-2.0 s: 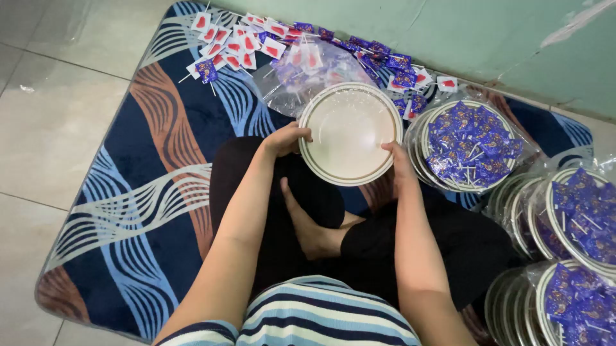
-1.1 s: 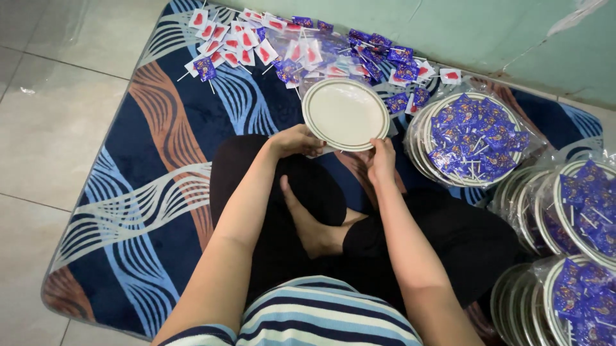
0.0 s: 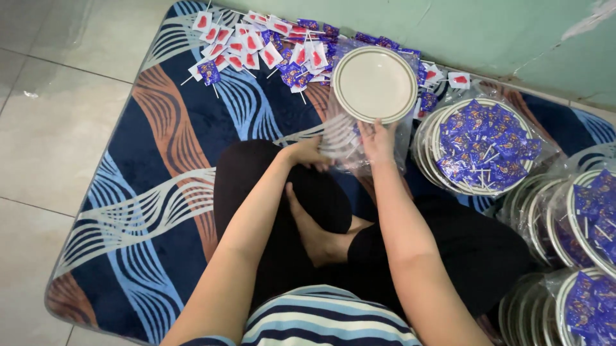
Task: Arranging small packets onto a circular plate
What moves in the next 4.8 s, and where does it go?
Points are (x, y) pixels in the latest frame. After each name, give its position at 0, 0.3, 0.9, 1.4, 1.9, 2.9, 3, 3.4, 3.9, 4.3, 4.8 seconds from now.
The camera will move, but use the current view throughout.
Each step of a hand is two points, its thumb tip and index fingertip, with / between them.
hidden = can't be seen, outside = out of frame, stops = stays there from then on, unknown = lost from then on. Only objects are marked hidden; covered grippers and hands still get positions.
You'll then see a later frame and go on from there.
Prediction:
cream round plate with green rim lines: (375, 85) (374, 83) (378, 86) (380, 84) (377, 83) (380, 94) (380, 94) (381, 91) (375, 94) (362, 97) (364, 96)
clear plastic bag: (372, 104) (371, 102) (373, 105) (375, 97) (377, 89) (376, 98) (376, 98) (377, 96) (371, 98) (361, 101) (362, 99)
left hand: (333, 163)/(327, 145) (335, 154)/(331, 112) (330, 135)/(330, 131) (336, 140)/(344, 129) (343, 92)/(344, 93) (320, 115)/(320, 108) (321, 117)/(323, 110) (327, 116)/(327, 112) (325, 104)/(324, 108) (316, 94)/(324, 98) (328, 121)/(318, 110)
right hand: (381, 116)/(399, 118) (362, 124)/(390, 119) (386, 162)/(394, 151) (407, 127)/(406, 130) (391, 125)/(394, 134) (402, 128)/(406, 125) (404, 129)/(407, 124) (413, 131)/(410, 133) (399, 108)/(394, 116) (398, 111)/(392, 112) (399, 119)/(406, 118)

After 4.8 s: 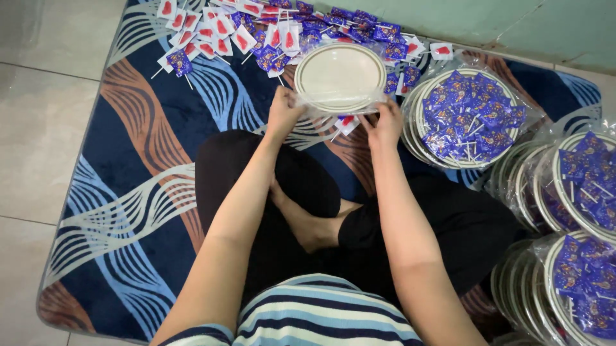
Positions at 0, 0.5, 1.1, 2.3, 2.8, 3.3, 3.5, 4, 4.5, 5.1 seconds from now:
cream round plate with green rim lines: (340, 78) (345, 83) (326, 95) (307, 114) (313, 89) (312, 88) (312, 89) (313, 90) stops
clear plastic bag: (340, 81) (345, 86) (326, 97) (307, 115) (314, 91) (313, 90) (312, 91) (313, 92) stops
purple and white lollipop packet: (346, 123) (346, 123) hidden (349, 123) (353, 100) (352, 103) (352, 103) (368, 114) (380, 105) (320, 100)
left hand: (305, 107)/(294, 96) (302, 98)/(298, 99) (284, 93)/(287, 96) (269, 110)/(266, 108) (274, 89)/(272, 86) (274, 89)/(272, 86) (274, 90)/(272, 87) (269, 89)/(270, 86) (267, 99)/(266, 99) (230, 93)/(220, 87)
right hand: (378, 99)/(385, 97) (385, 87)/(375, 90) (365, 110)/(361, 109) (339, 126)/(347, 118) (345, 100)/(352, 92) (343, 103)/(350, 92) (342, 104)/(349, 92) (355, 122)/(365, 113) (381, 128)/(384, 121) (335, 115)/(336, 113)

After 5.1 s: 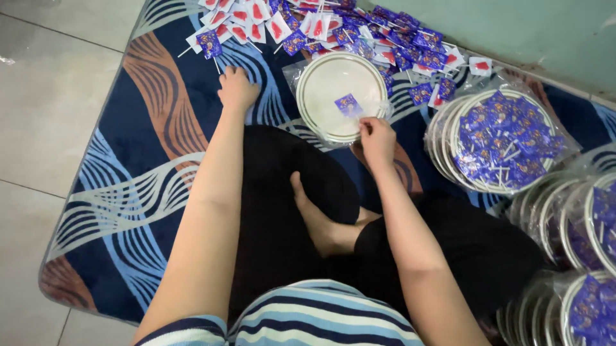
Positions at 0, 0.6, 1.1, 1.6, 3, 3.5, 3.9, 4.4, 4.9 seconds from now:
cream round plate with green rim lines: (342, 97) (342, 97) (342, 97) (342, 97) (342, 97) (342, 97) (357, 111) (349, 104) (349, 104)
clear plastic bag: (341, 98) (341, 98) (341, 98) (341, 98) (341, 98) (341, 98) (358, 110) (350, 104) (350, 104)
bunch of lollipop packets: (337, 31) (335, 26) (312, 32) (269, 57) (264, 62) stops
purple and white lollipop packet: hidden hidden hidden hidden (340, 148) (373, 136) (362, 128) (371, 120) (364, 115)
purple and white lollipop packet: hidden hidden hidden hidden (267, 89) (267, 89) (267, 89) (271, 83) (274, 77)
left hand: (255, 86)/(245, 78) (305, 40)/(301, 13) (295, 43)/(288, 20) (265, 81)/(259, 63) (340, 148)/(347, 126) (310, 112)/(296, 90) (320, 107)/(320, 80) (291, 85)/(288, 71) (277, 83)/(278, 76)
right hand: (362, 124)/(363, 121) (389, 53)/(405, 38) (345, 31)/(355, 15) (292, 55)/(275, 40) (360, 150)/(357, 144) (385, 152)/(386, 148) (368, 146)/(374, 148) (371, 138)/(375, 137) (357, 137)/(359, 120)

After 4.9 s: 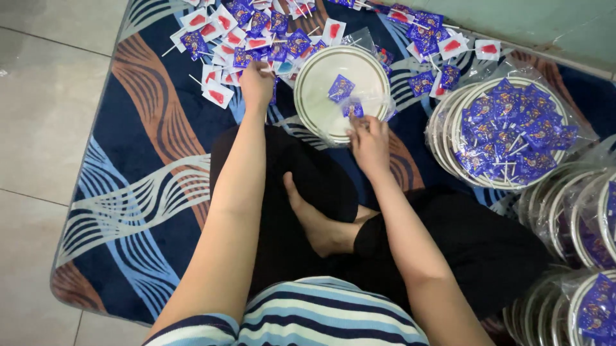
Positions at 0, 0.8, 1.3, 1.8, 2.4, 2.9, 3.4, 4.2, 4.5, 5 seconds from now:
purple and white lollipop packet: (352, 109) (341, 99) stops
purple and white lollipop packet: (262, 70) (378, 132) (351, 119) (347, 114) (343, 118) (343, 118) (343, 118) (343, 118) (343, 118) hidden
purple and white lollipop packet: hidden hidden hidden (272, 84) (303, 109) (369, 129) (358, 107) (356, 90) stops
purple and white lollipop packet: (218, 95) (218, 95) (218, 95) (218, 95) (218, 95) (210, 94) (267, 114) (320, 133) (356, 125) (353, 107)
purple and white lollipop packet: hidden hidden hidden hidden hidden hidden hidden (226, 96) (226, 96) (244, 95)
left hand: (265, 76)/(266, 68) (275, 89)/(276, 84) (273, 99)/(268, 84) (281, 95)/(274, 88) (311, 121)/(302, 112) (242, 88)/(234, 78) (251, 105)/(258, 100) (327, 139)/(320, 119) (295, 100)/(297, 95) (243, 97)/(237, 76)
right hand: (349, 131)/(350, 113) (388, 132)/(398, 126) (342, 138)/(348, 122) (344, 138)/(347, 125) (319, 142)/(317, 129) (386, 147)/(385, 143) (349, 134)/(353, 123) (333, 149)/(332, 139) (356, 142)/(356, 147) (343, 117)/(345, 106)

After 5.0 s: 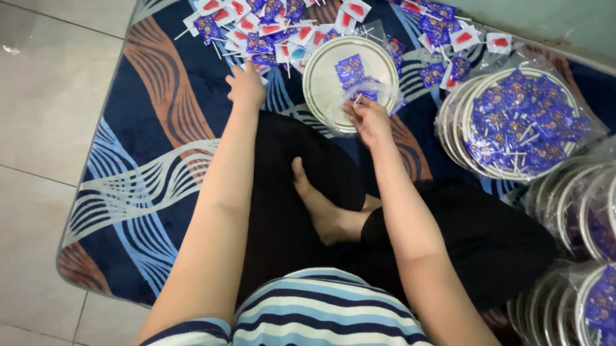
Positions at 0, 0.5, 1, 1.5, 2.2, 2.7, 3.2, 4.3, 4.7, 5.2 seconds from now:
purple and white lollipop packet: (258, 80) (273, 80) (284, 75) (294, 61) (323, 108) (369, 128) (362, 91) (365, 90) (365, 90) hidden
purple and white lollipop packet: hidden hidden hidden (265, 90) (265, 90) (273, 98) (284, 88) (305, 75) (348, 102) (364, 95)
left hand: (255, 84)/(249, 63) (278, 79)/(266, 66) (277, 85)/(270, 80) (298, 86)/(299, 82) (320, 107)/(317, 97) (269, 96)/(276, 84) (280, 90)/(277, 82) (299, 78)/(295, 77) (311, 78)/(309, 80) (275, 77)/(271, 45)
right hand: (353, 108)/(355, 96) (353, 106)/(354, 111) (364, 148)/(363, 146) (362, 153)/(362, 151) (340, 129)/(334, 121) (383, 152)/(377, 151) (362, 111)/(358, 112) (338, 100)/(339, 95) (357, 117)/(356, 120) (364, 107)/(359, 112)

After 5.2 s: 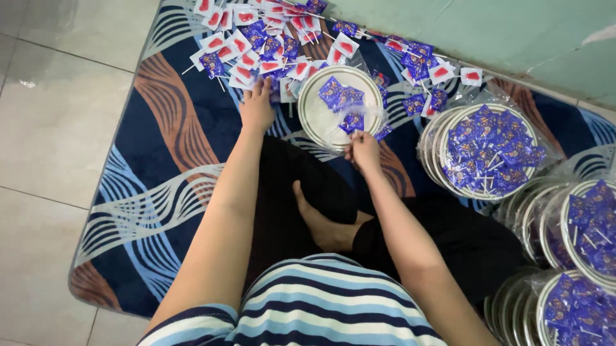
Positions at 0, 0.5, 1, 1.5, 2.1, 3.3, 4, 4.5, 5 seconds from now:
purple and white lollipop packet: (267, 88) (270, 100) (320, 129) (354, 139) (352, 123) stops
purple and white lollipop packet: hidden hidden hidden hidden (290, 95) (350, 130) (325, 115) stops
purple and white lollipop packet: hidden hidden hidden hidden hidden (276, 100) (291, 121) (305, 117) (311, 131)
left hand: (272, 108)/(268, 80) (276, 99)/(270, 101) (323, 136)/(326, 128) (289, 118)/(300, 106) (287, 119)/(284, 113) (280, 104)/(279, 96) (292, 118)/(287, 115) (303, 116)/(298, 109) (307, 128)/(305, 121)
right hand: (352, 134)/(348, 138) (355, 136)/(359, 147) (352, 132)/(342, 137) (359, 161)/(358, 157) (365, 126)/(365, 125) (364, 150)/(364, 146) (339, 135)/(344, 137) (332, 137)/(332, 137) (317, 149)/(319, 147)

